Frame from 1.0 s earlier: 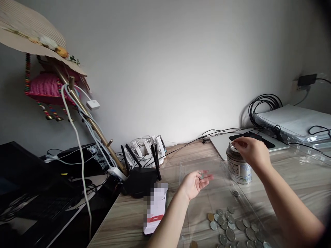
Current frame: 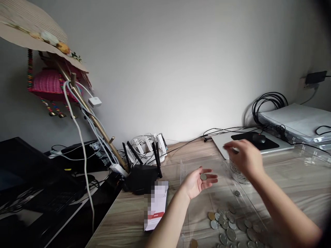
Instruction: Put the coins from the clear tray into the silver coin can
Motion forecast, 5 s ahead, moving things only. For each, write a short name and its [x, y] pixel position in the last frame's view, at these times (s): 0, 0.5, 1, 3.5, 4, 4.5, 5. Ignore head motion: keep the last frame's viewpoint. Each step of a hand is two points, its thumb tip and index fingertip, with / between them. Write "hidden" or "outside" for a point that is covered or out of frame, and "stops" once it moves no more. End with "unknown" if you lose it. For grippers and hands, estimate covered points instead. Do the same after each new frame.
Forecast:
small silver coin: [204, 177] [203, 174] [233, 144] hidden hidden hidden hidden
handful of silver coins: hidden hidden hidden [233, 246] [241, 236] hidden hidden
left hand: [202, 167]/[212, 171] [195, 161]/[209, 165] [196, 161]/[210, 164] outside [244, 246]/[242, 232] outside outside/[250, 245]
right hand: [227, 150]/[225, 148] [228, 149]/[225, 146] [232, 146]/[232, 147] unknown

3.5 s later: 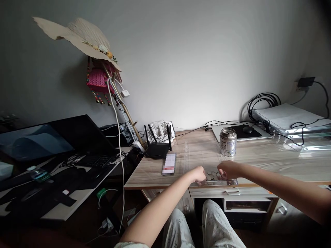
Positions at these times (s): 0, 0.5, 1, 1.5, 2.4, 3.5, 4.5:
handful of silver coins: [211, 176] [216, 173] hidden hidden [206, 162] [206, 165] [203, 164]
left hand: [205, 181]/[208, 182] [217, 178]/[218, 174] [219, 181]/[221, 181] [220, 180]/[221, 179] [204, 158]/[206, 156] [205, 159]/[206, 160] [202, 162]/[203, 159]

